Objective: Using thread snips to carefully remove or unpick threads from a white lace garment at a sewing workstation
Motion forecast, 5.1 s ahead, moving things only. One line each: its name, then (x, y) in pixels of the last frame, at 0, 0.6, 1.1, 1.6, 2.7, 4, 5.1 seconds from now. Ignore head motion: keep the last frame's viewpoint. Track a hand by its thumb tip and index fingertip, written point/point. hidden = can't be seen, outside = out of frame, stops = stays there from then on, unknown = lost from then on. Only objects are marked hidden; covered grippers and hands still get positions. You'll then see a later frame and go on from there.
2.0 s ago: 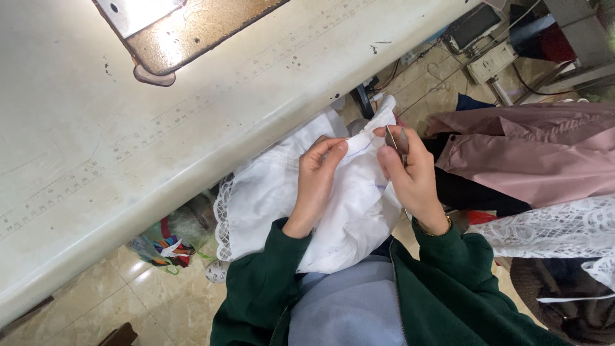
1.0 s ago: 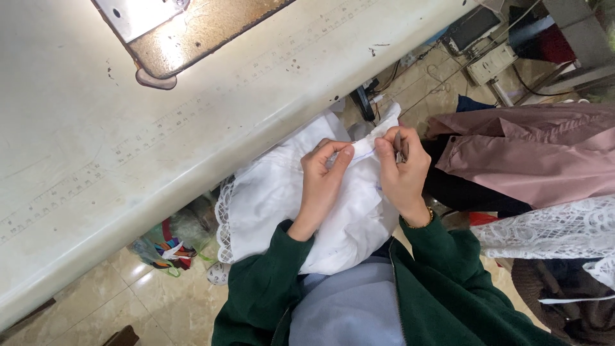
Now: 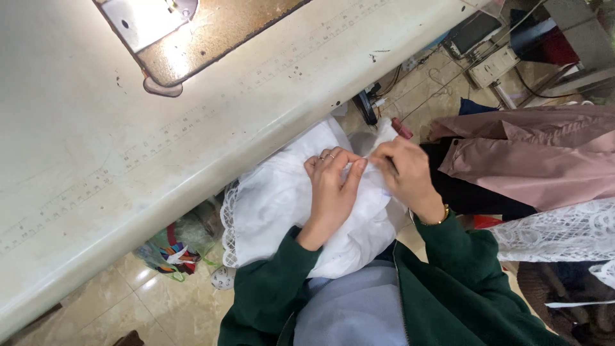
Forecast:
white lace-trimmed garment: (336, 229) (345, 217) (347, 216) (350, 217) (356, 216) (336, 209) (335, 210)
metal thread snips: (390, 164) (394, 155) (405, 156) (405, 150) (412, 159) (412, 162) (370, 162)
left hand: (363, 161)/(361, 167) (362, 159)/(359, 155) (361, 159)/(362, 163) (370, 167)/(368, 169) (373, 161)/(373, 160) (348, 151)/(350, 150) (350, 152)/(351, 155)
right hand: (370, 156)/(376, 158) (366, 158)/(362, 145) (375, 159)/(380, 151) (372, 147)/(376, 146) (390, 159)/(388, 151) (412, 151)/(393, 126) (367, 164)/(353, 139)

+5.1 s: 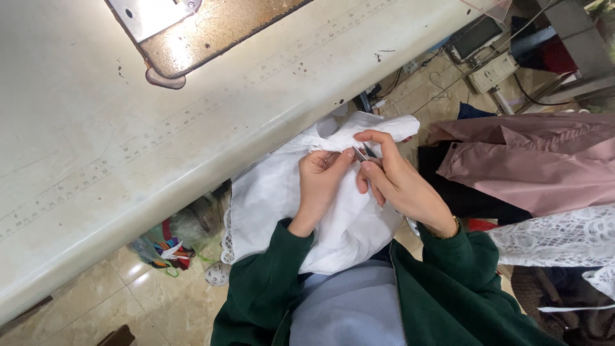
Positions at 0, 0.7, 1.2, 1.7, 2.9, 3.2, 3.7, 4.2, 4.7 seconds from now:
white lace-trimmed garment: (334, 210) (337, 210) (341, 211) (340, 211) (339, 211) (341, 211) (351, 213) (354, 213) (341, 208)
metal thread snips: (372, 161) (388, 163) (390, 164) (384, 156) (394, 159) (403, 143) (409, 139) (404, 165) hidden
left hand: (351, 151)/(352, 155) (358, 157)/(358, 162) (361, 154)/(363, 162) (352, 153)/(359, 169) (359, 157)/(364, 162) (359, 161)/(359, 167) (375, 166)/(355, 159) (374, 168)/(370, 161) (356, 149)/(362, 149)
right hand: (368, 164)/(355, 138) (358, 162)/(356, 147) (362, 167)/(369, 165) (369, 141)/(369, 152) (368, 157)/(370, 152) (384, 134)/(382, 138) (387, 133)/(387, 139) (380, 181)/(383, 160) (420, 143)/(414, 119)

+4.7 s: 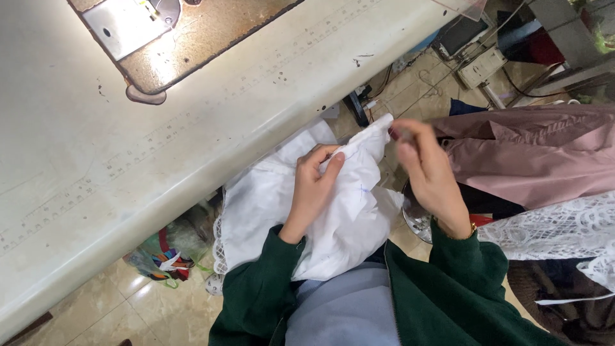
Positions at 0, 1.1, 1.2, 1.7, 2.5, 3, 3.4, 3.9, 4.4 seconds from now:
white lace-trimmed garment: (329, 213) (325, 216) (325, 216) (325, 216) (324, 217) (325, 218) (327, 219) (322, 225) (323, 229)
metal thread snips: hidden (370, 166) (370, 166) (371, 166) (387, 162) (393, 153) (391, 163) (379, 181) (389, 185)
left hand: (341, 154)/(347, 153) (339, 154)/(348, 152) (339, 155)/(349, 152) (339, 153)/(349, 152) (338, 154)/(348, 153) (343, 158)/(353, 159) (356, 166)/(356, 162) (352, 188)/(350, 199) (359, 207)/(358, 204)
right hand: (402, 145)/(395, 122) (365, 169)/(352, 146) (365, 169)/(352, 147) (367, 165)/(357, 142) (358, 160)/(365, 145) (363, 148)/(367, 148) (366, 152)/(371, 157) (354, 183)/(359, 186) (363, 186)/(358, 181)

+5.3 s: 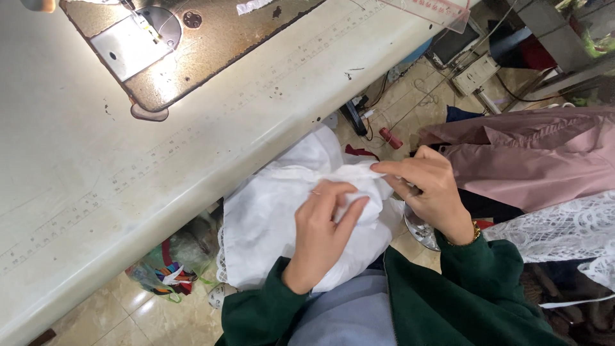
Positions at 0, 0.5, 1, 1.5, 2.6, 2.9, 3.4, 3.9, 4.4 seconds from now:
white lace-trimmed garment: (346, 238) (334, 224) (330, 221) (327, 221) (331, 223) (332, 222) (333, 223) (339, 223) (338, 223)
metal thread snips: (411, 186) (395, 195) (379, 180) (363, 175) (364, 176) (365, 175) (386, 163) (381, 176) (405, 159)
left hand: (366, 196)/(357, 190) (345, 163)/(340, 178) (342, 162)/(336, 184) (333, 155)/(335, 172) (339, 165)/(335, 188) (340, 166)/(336, 190) (340, 165)/(337, 188) (350, 173)/(347, 196) (346, 170)/(341, 194)
right hand: (381, 172)/(370, 168) (376, 174)/(367, 171) (378, 178)/(367, 151) (360, 177)/(348, 155) (361, 178)/(354, 158) (362, 179)/(356, 160) (383, 166)/(380, 144) (355, 172)/(357, 169) (383, 151)/(387, 160)

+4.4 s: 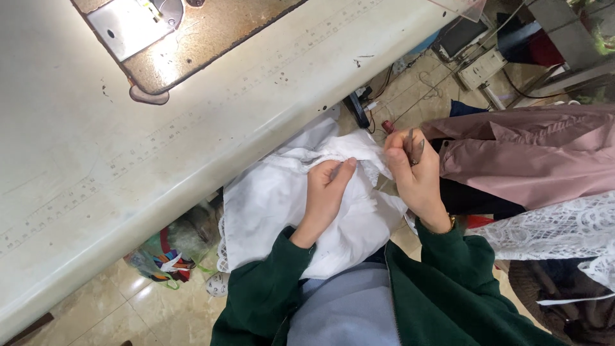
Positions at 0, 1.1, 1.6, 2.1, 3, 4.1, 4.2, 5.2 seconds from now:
metal thread snips: (413, 152) (382, 156) (378, 176) (383, 180) (413, 146) (374, 171) (375, 171) (400, 174)
left hand: (351, 161)/(345, 186) (352, 161)/(349, 180) (338, 156)/(338, 176) (334, 148)/(341, 166) (355, 158)/(360, 164) (344, 151)/(354, 152) (345, 151)/(355, 152) (344, 151)/(354, 158)
right hand: (391, 142)/(394, 152) (367, 143)/(366, 159) (365, 165)/(370, 186) (342, 202)/(365, 162) (393, 142)/(393, 126) (370, 175)/(361, 152) (371, 175)/(361, 152) (363, 171)/(374, 156)

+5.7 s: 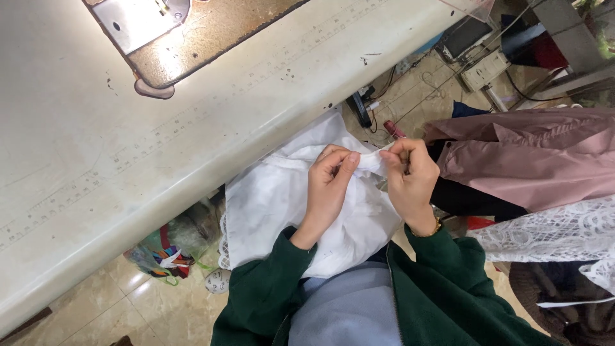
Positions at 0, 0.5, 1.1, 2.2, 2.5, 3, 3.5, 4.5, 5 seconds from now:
white lace-trimmed garment: (342, 214) (346, 227) (344, 216) (346, 215) (341, 215) (347, 217) (342, 214) stops
metal thread snips: (406, 162) (405, 173) (403, 186) (406, 153) (410, 155) (418, 158) (407, 177) (385, 168) (386, 166)
left hand: (356, 153)/(362, 163) (367, 161)/(366, 176) (356, 162)/(354, 182) (344, 157)/(347, 176) (364, 163)/(355, 161) (353, 164)/(349, 157) (366, 157)/(372, 158) stops
right hand: (383, 146)/(392, 154) (387, 129)/(395, 134) (375, 184)/(384, 187) (417, 141)/(369, 140) (373, 163)/(377, 155) (385, 144)/(387, 139) (370, 169)/(373, 159) (381, 173)/(379, 150) (383, 171)/(380, 150)

